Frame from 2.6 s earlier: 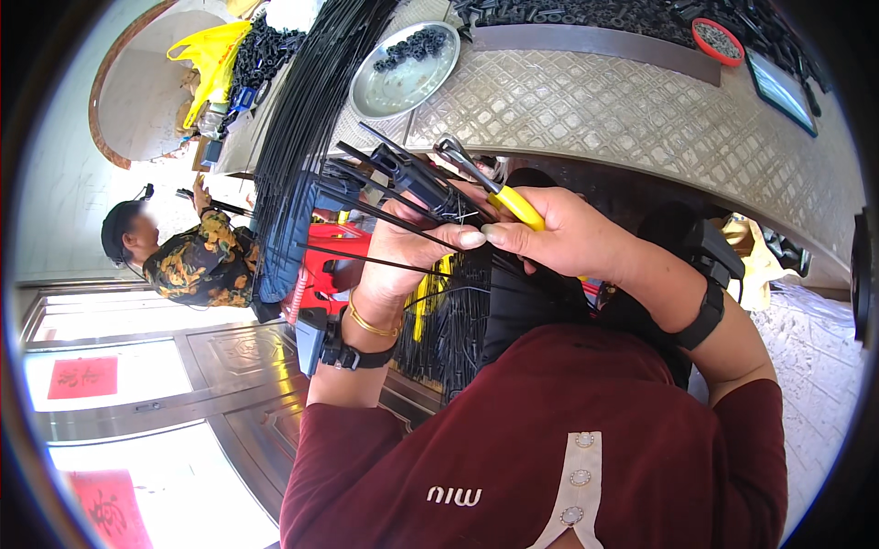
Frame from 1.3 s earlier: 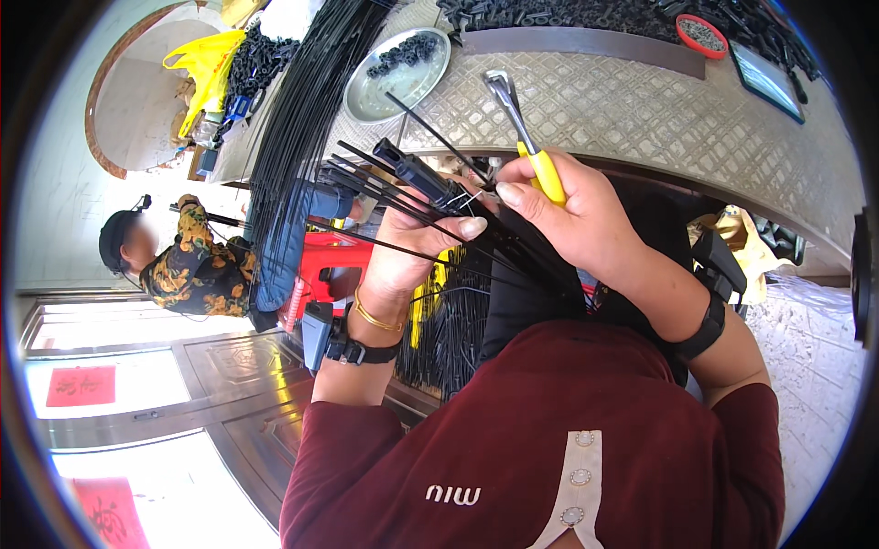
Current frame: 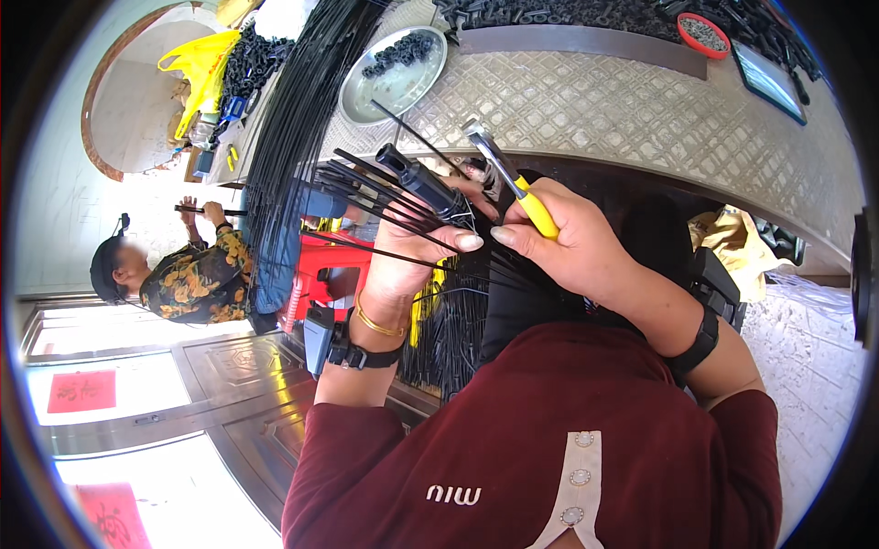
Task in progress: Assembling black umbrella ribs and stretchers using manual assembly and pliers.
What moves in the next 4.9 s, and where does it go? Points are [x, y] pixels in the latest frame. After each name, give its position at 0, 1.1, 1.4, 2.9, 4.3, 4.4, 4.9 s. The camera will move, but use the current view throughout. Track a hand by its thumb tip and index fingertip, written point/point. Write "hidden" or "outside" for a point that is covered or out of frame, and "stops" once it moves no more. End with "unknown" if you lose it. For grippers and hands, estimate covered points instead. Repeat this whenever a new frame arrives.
black umbrella rib assembly: [464, 217] [468, 215] [472, 210] [485, 207] [514, 185] [514, 185] [477, 184]
yellow-handled pliers: [519, 189] [500, 196] [509, 193] [571, 159] [545, 149] [543, 144] [590, 158]
left hand: [479, 245]/[473, 197] [484, 231]/[473, 198] [489, 226]/[477, 198] [526, 208]/[506, 194] [552, 207]/[537, 164] [552, 206]/[530, 166] [515, 193]/[486, 172]
right hand: [504, 238]/[514, 221] [503, 234]/[515, 215] [505, 235]/[515, 216] [599, 201]/[581, 162] [551, 189]/[555, 159] [554, 184]/[559, 156] [628, 159]/[616, 132]

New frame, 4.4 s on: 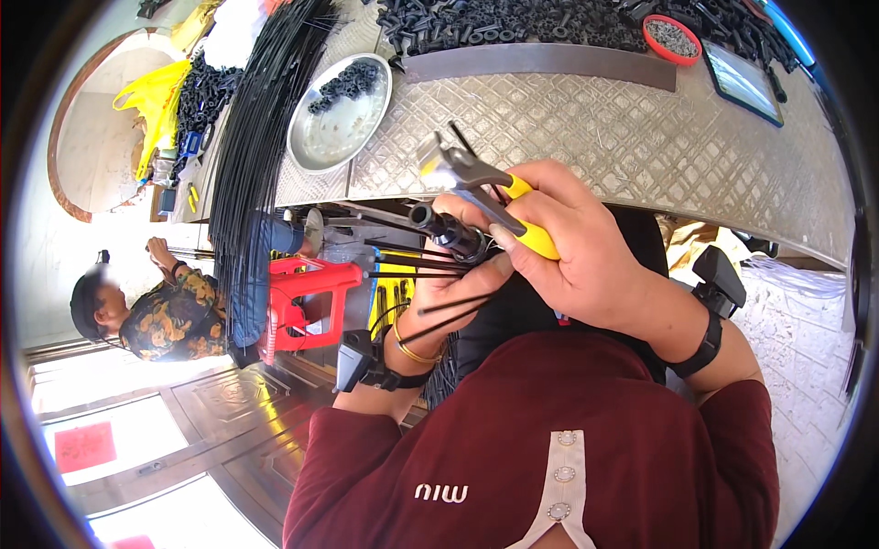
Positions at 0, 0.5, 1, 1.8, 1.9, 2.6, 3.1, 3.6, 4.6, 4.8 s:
black umbrella rib assembly: [470, 247] [432, 248] [455, 244] [439, 262] [424, 264] [355, 290] [361, 285] [363, 269] [365, 254] [370, 246]
yellow-handled pliers: [497, 203] [548, 209] [564, 201] [557, 288] [542, 291] [419, 260] [410, 251] [415, 234] [595, 156] [686, 158]
left hand: [511, 259]/[486, 222] [471, 253]/[439, 233] [496, 251]/[473, 231] [470, 289]/[451, 248] [443, 293]/[434, 252] [330, 315]/[371, 270] [322, 310]/[359, 242] [315, 283]/[366, 215] [316, 252]/[356, 218] [316, 243]/[357, 210]
right hand: [511, 245]/[514, 218] [590, 207]/[577, 180] [601, 203]/[591, 175] [571, 331]/[576, 335] [560, 342]/[558, 338] [426, 295]/[424, 275] [418, 285]/[425, 262] [419, 272]/[427, 252] [593, 188]/[598, 157] [693, 187]/[698, 156]

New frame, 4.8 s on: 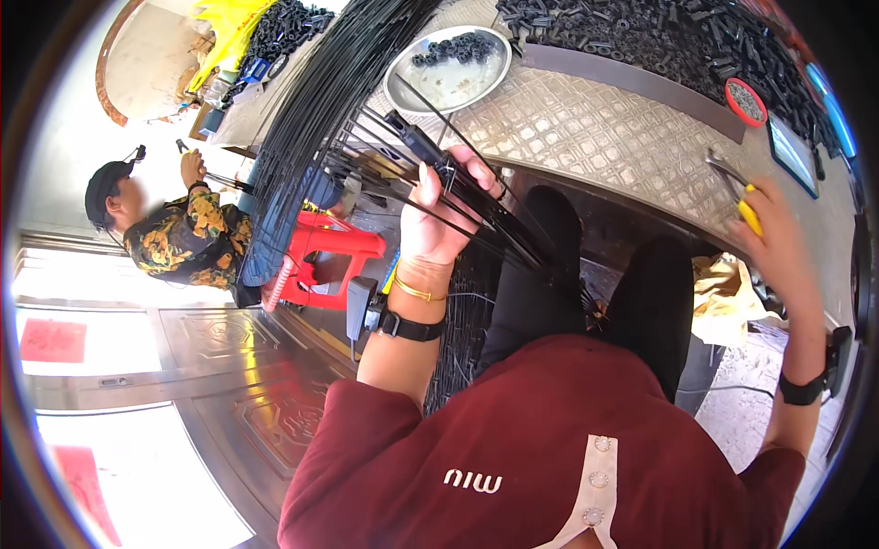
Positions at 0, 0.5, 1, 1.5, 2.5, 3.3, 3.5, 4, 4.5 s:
black umbrella rib assembly: [467, 189] [475, 200] [469, 206] [463, 209] [451, 241] [455, 233] [459, 225] [469, 213] [480, 190]
yellow-handled pliers: [742, 199] [760, 218] stops
left hand: [415, 169]/[463, 154] [412, 170]/[463, 150] [411, 184]/[457, 163] [405, 198]/[466, 161] [393, 220]/[441, 215] [395, 222]/[447, 197] [403, 219]/[447, 203] [422, 204]/[457, 178] [439, 169]/[476, 142]
right hand: [743, 225]/[750, 201] [643, 247]/[645, 228] [547, 232]/[557, 229] [535, 246]/[555, 241] [513, 317]/[525, 304] [517, 296]/[530, 288] [530, 263]/[543, 259] [521, 246]/[533, 238] [526, 221]/[535, 217]

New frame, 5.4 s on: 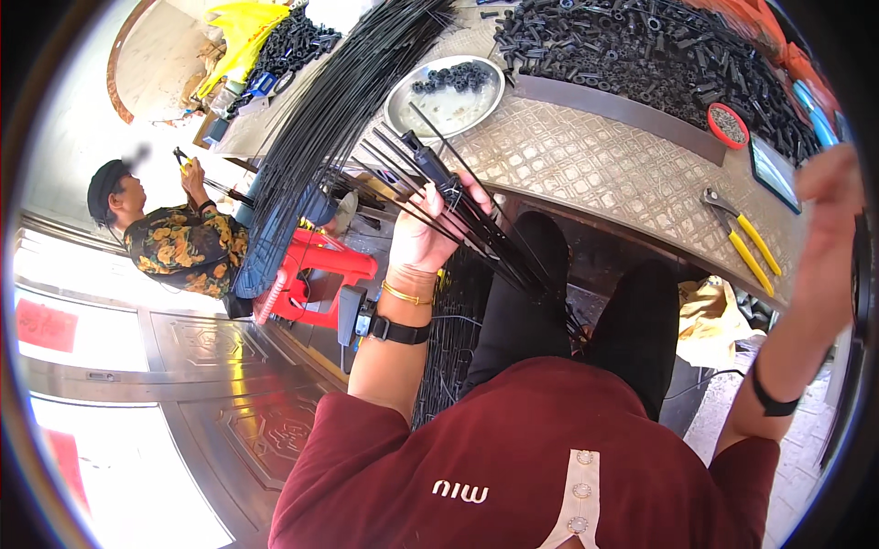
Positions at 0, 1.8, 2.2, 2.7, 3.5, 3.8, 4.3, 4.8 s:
black umbrella rib assembly: [470, 217] [448, 231] [450, 226] [475, 217] [487, 219] [501, 224] [509, 214] [515, 210]
left hand: [425, 191]/[466, 180] [403, 217]/[438, 200] [411, 212]/[442, 185] [473, 222]/[469, 185] [483, 220]/[474, 188] [489, 221]/[485, 187] [507, 217]/[491, 178] [515, 215]/[503, 178]

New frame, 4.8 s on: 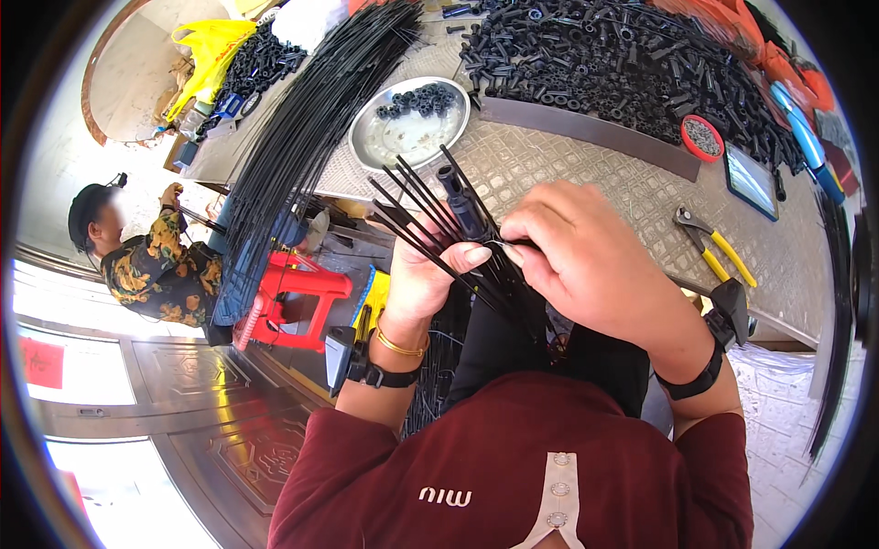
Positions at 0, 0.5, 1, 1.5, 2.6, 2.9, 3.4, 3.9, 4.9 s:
black umbrella rib assembly: [486, 253] [497, 245] [497, 253] [497, 254] [498, 254] [494, 255] [494, 255] [493, 255] [516, 258]
left hand: [487, 254]/[473, 217] [498, 245]/[484, 214] [503, 254]/[487, 224] [504, 263]/[482, 223] [506, 267]/[485, 232] [504, 264]/[484, 231] [498, 268]/[475, 232] [498, 271]/[477, 231] [526, 266]/[499, 235]
right hand: [523, 249]/[527, 239] [533, 247]/[534, 234] [542, 251]/[540, 235] [527, 262]/[530, 249] [536, 259]/[534, 246] [542, 257]/[528, 245] [537, 259]/[527, 246] [535, 262]/[527, 250] [569, 246]/[563, 236]

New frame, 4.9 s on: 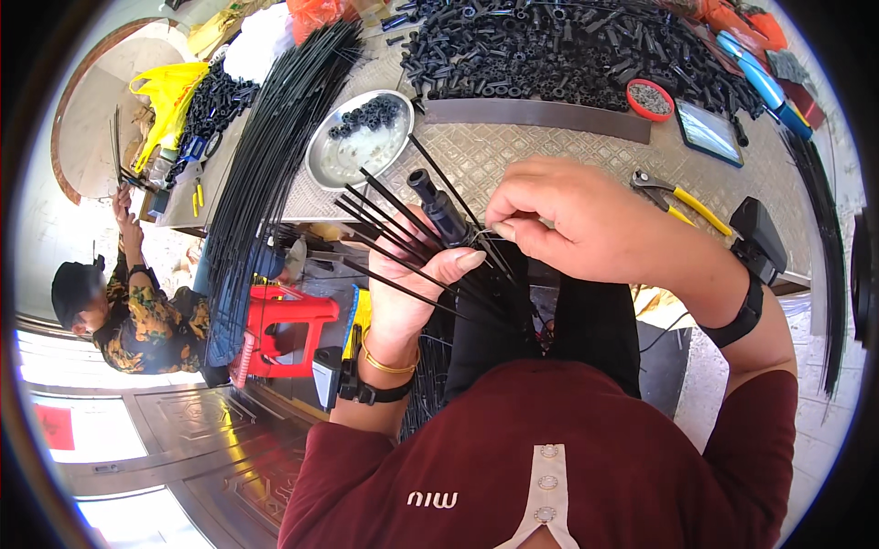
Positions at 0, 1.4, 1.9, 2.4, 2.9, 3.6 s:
black umbrella rib assembly: [467, 247] [478, 249] [474, 252] [482, 255] [487, 245] [488, 232]
left hand: [480, 253]/[448, 229] [491, 250]/[457, 235] [488, 256]/[451, 233] [493, 262]/[460, 235] [502, 251]/[468, 227] [480, 229]/[492, 202]
right hand: [516, 226]/[508, 218] [529, 242]/[530, 238] [527, 240]/[525, 235] [523, 249]/[517, 240] [539, 262]/[537, 241] [696, 230]/[709, 224]

